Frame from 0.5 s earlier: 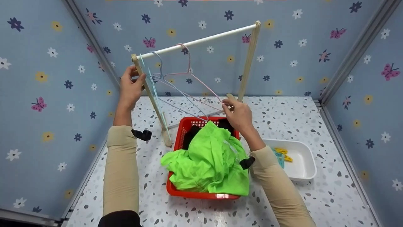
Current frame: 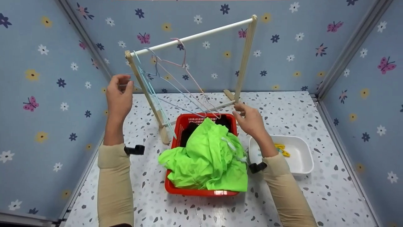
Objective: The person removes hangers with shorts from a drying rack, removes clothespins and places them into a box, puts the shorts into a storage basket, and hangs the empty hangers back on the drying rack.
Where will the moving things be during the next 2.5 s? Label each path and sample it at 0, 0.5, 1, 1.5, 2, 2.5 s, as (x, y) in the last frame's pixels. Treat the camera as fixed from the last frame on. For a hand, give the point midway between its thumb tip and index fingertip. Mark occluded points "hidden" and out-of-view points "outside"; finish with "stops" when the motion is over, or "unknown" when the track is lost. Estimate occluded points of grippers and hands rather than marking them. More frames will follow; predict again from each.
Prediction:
left hand: (128, 77) (148, 137) (163, 147) (167, 152) (168, 154) (186, 160)
right hand: (228, 108) (243, 134) (242, 147) (237, 151) (237, 155) (227, 128)

